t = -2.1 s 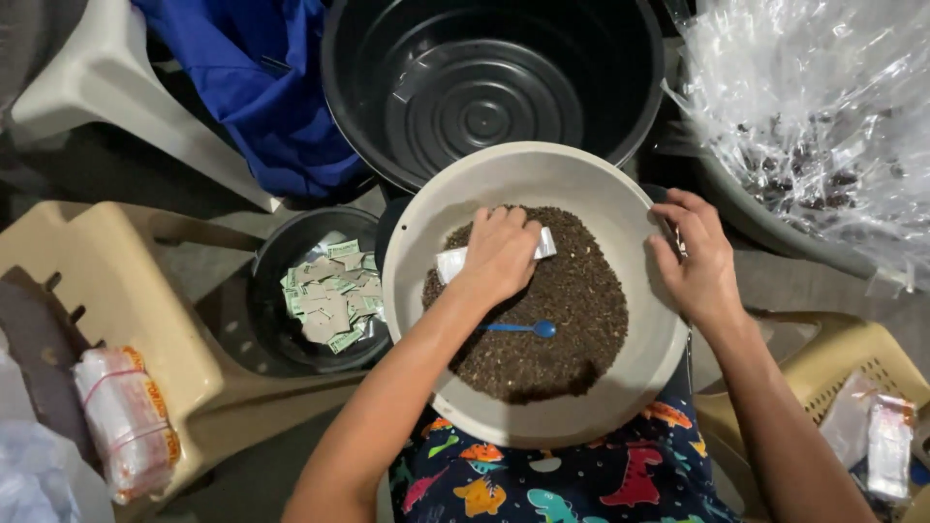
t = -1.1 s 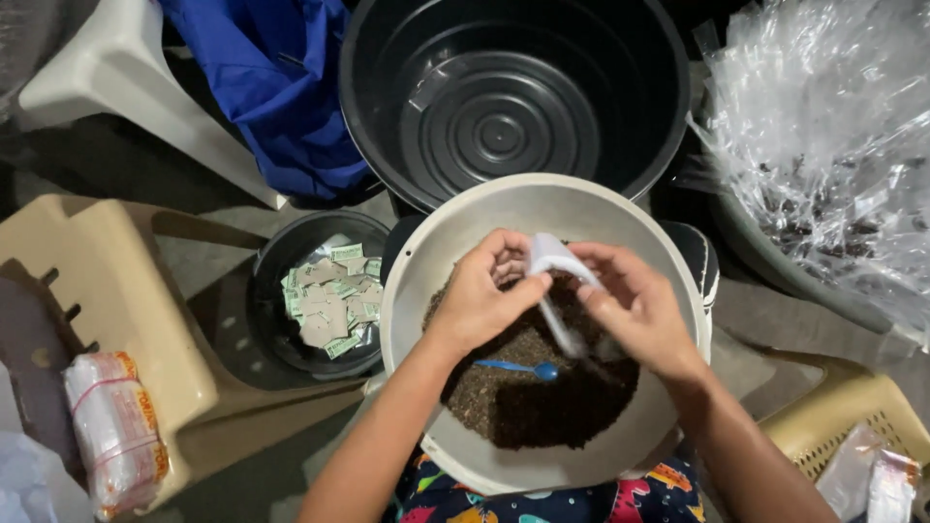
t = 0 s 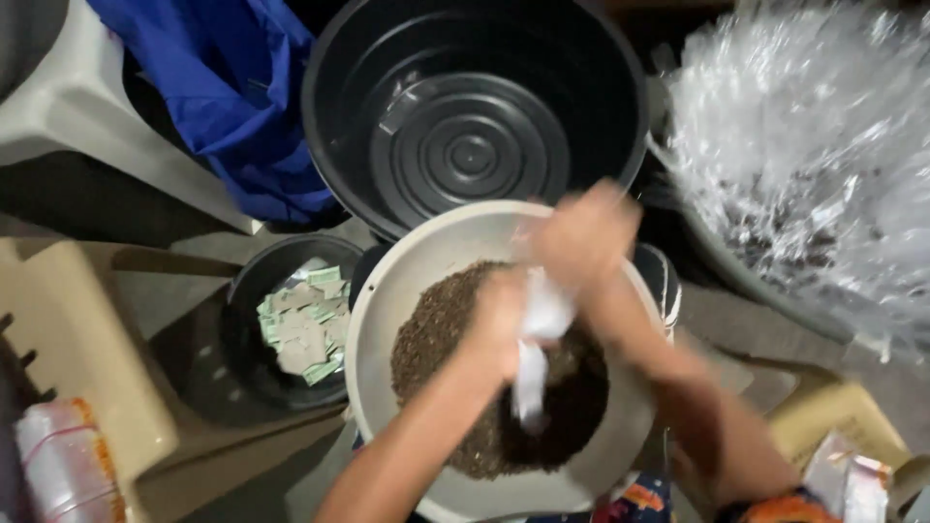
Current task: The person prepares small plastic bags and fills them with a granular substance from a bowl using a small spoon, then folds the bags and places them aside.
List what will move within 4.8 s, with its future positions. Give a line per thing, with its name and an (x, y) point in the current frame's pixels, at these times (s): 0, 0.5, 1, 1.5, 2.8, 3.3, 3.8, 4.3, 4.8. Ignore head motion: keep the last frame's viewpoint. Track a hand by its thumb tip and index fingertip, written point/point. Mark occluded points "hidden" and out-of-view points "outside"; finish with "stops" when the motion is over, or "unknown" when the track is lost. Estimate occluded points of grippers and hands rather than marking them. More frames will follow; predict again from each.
small blue plastic spoon: (494, 393) (494, 393) (494, 393) (494, 393) (486, 416) (658, 347) (660, 331) (557, 338) (553, 342)
stack of narrow empty plastic bags: (538, 327) (454, 296) (455, 285) (485, 310) (474, 305) stops
small clear plastic bag: hidden hidden hidden hidden hidden (563, 328) (559, 322) (527, 372) (502, 406)
left hand: (532, 282)/(530, 246) (424, 248)/(427, 273) (433, 270)/(423, 275) (483, 298)/(482, 290) (468, 305)/(450, 290) (543, 339)/(558, 335) (574, 307)/(577, 307) (542, 381)/(527, 361) (525, 418)/(501, 392)
right hand: (515, 218)/(560, 237) (530, 266)/(554, 261) (520, 246)/(508, 241) (534, 217)/(523, 229) (516, 414)/(495, 407) (645, 351)/(643, 335) (664, 322)/(645, 317) (533, 348)/(519, 349) (556, 314)/(547, 340)

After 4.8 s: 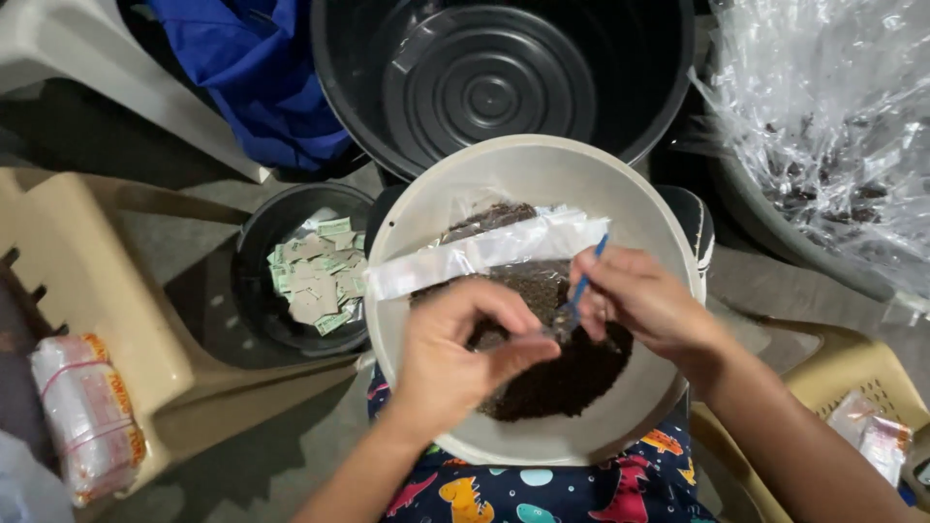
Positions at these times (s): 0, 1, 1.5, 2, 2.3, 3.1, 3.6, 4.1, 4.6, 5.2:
small blue plastic spoon: (583, 285) (637, 312) (674, 330) (626, 244) (646, 259) (684, 289) outside (739, 287) (721, 311) (692, 351)
grey basin of filled plastic bags: (840, 148) (840, 148) (840, 148) (840, 148) (840, 148) (840, 148) (840, 148) (873, 153) (861, 171) (867, 179)
small clear plastic bag: (530, 346) (609, 240) (580, 272) (595, 289) (585, 275) (689, 270) (928, 139) hidden hidden hidden
small clear plastic bag: hidden hidden hidden hidden hidden hidden hidden (532, 286) (519, 291) (479, 254)
left hand: (555, 359)/(531, 331) (541, 251)/(553, 266) (556, 250)/(530, 242) (584, 297)/(599, 303) (582, 271)/(588, 259) (491, 120)/(493, 118) (561, 283)/(579, 281) (530, 284)/(547, 276) (526, 294)/(534, 288) (501, 251)/(509, 247)
right hand: (583, 259)/(571, 287) (721, 222)/(690, 241) (593, 303)/(585, 305) (596, 233)/(598, 251) (585, 282)/(592, 262) (674, 254)/(680, 262) (903, 158)/(929, 163) (754, 278)/(760, 269) (771, 274)/(773, 267) (713, 317)/(678, 332)

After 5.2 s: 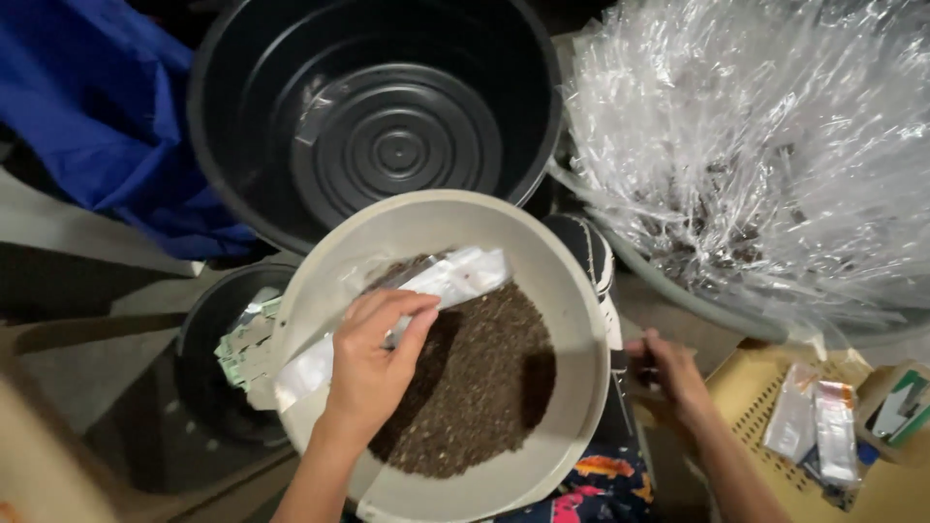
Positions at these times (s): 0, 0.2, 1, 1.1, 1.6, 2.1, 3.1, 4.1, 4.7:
small blue plastic spoon: (639, 366) (693, 341) (475, 333) (478, 332) (499, 309) (627, 238) (513, 329) (738, 193) (563, 304)
small clear plastic bag: (411, 320) (395, 338) (288, 487) (347, 439) (395, 416) (500, 304) (450, 342) (744, 172) hidden
left hand: (432, 313)/(439, 307) (424, 327)/(425, 322) (341, 443)/(235, 427) (384, 427)/(343, 412) (432, 372)/(402, 347) (432, 370)/(460, 375) (441, 350)/(432, 331) (454, 331)/(453, 353) (428, 365)/(434, 344)
right hand: (650, 330)/(624, 350) (705, 322)/(676, 340) (464, 335)/(466, 354) (472, 313)/(470, 339) (495, 352)/(445, 314) (570, 238)/(570, 269) (474, 335)/(468, 343) (718, 192)/(735, 170) (550, 295)/(567, 308)

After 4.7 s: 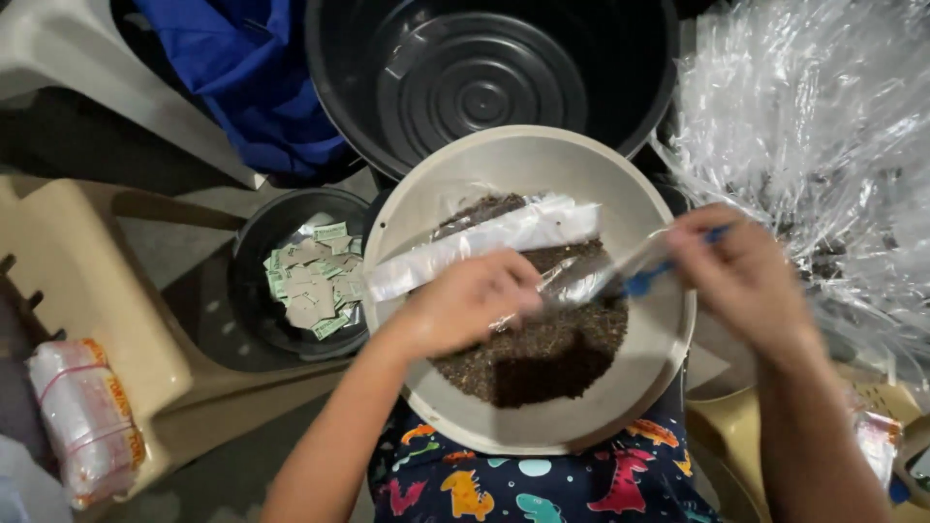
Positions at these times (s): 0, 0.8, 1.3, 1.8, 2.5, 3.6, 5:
small blue plastic spoon: (668, 264) (545, 287) (560, 260) (611, 251) hidden (629, 265) (577, 282)
small clear plastic bag: (581, 276) (548, 243) (490, 281) (568, 364) (598, 291) (567, 273) hidden
left hand: (529, 293)/(531, 278) (568, 229)/(558, 203) (522, 294)/(474, 267) (586, 335)/(559, 309) (601, 300)/(589, 288) (561, 277)/(553, 260) (576, 244)/(589, 233)
right hand: (659, 252)/(669, 270) (556, 263)/(535, 240) (559, 256)/(552, 262) (611, 226)/(594, 252) (640, 237)/(639, 236) (586, 262)/(581, 274) (587, 261)/(573, 247)

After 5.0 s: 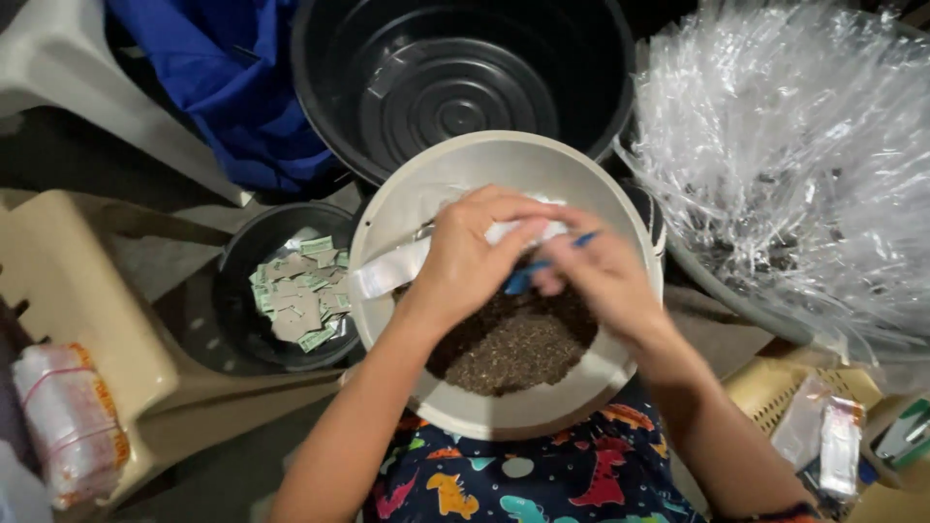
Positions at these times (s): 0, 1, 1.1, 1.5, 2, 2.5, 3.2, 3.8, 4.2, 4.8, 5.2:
small blue plastic spoon: (546, 263) (556, 275) (568, 263) (642, 198) (528, 288) (535, 272) (548, 278) (590, 252) (584, 245) (577, 238) (572, 233)
small clear plastic bag: (535, 235) (496, 348) (505, 361) (511, 334) (503, 316) (521, 299) (506, 323) (469, 316) (510, 292) (508, 276) (539, 272)
left hand: (540, 220)/(551, 211) (527, 309)/(494, 299) (540, 324)/(509, 314) (563, 289)/(536, 253) (532, 247)/(528, 218) (538, 242)/(542, 237) (533, 312)/(502, 297) (573, 304)/(544, 281) (557, 215)/(520, 195) (492, 209)/(499, 205) (519, 246)/(541, 246)
right hand: (553, 241)/(542, 232) (546, 258)/(553, 286) (566, 234)/(561, 258) (650, 179)/(621, 197) (527, 259)/(517, 259) (535, 261)/(523, 238) (548, 254)/(541, 274) (595, 231)/(578, 242) (508, 294)/(494, 278) (550, 310)/(538, 307) (547, 225)/(558, 227)

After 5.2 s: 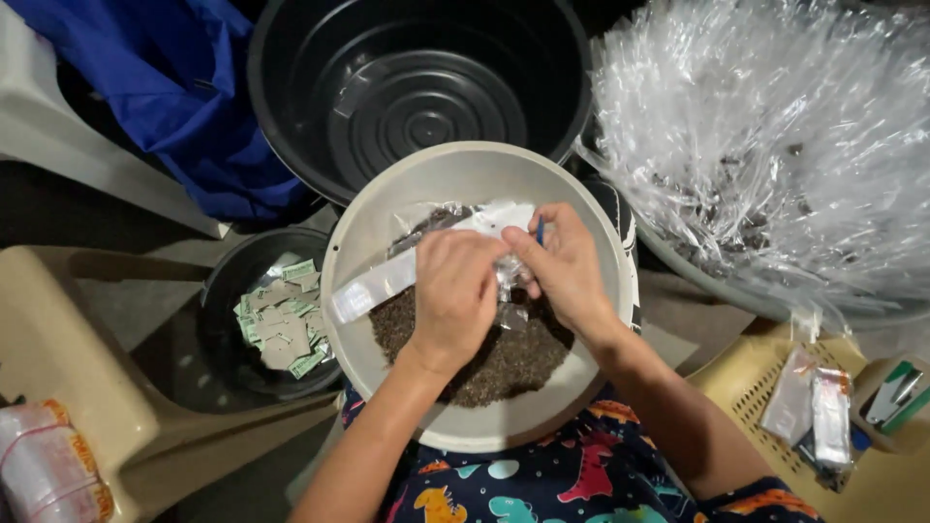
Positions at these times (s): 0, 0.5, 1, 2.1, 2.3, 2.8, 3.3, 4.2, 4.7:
small blue plastic spoon: (539, 237) (554, 261) (561, 255) (515, 295) (498, 274) (545, 250) (497, 287) (536, 264) (558, 251)
small clear plastic bag: hidden hidden hidden (505, 253) (415, 265) (488, 365) (475, 286) (522, 279) (521, 265)
left hand: (486, 256)/(506, 254) (513, 270)/(509, 260) (476, 249)/(470, 223) (514, 245)/(520, 238) (427, 269)/(381, 254) (536, 325)/(505, 306) (507, 233)/(460, 204) (520, 292)/(522, 274) (517, 281)/(510, 267)
right hand: (513, 231)/(525, 232) (529, 265)/(526, 284) (528, 249)/(525, 245) (526, 268)/(515, 258) (496, 271)/(492, 281) (537, 221)/(530, 246) (482, 307)/(475, 292) (525, 234)/(522, 240) (516, 261)/(517, 249)

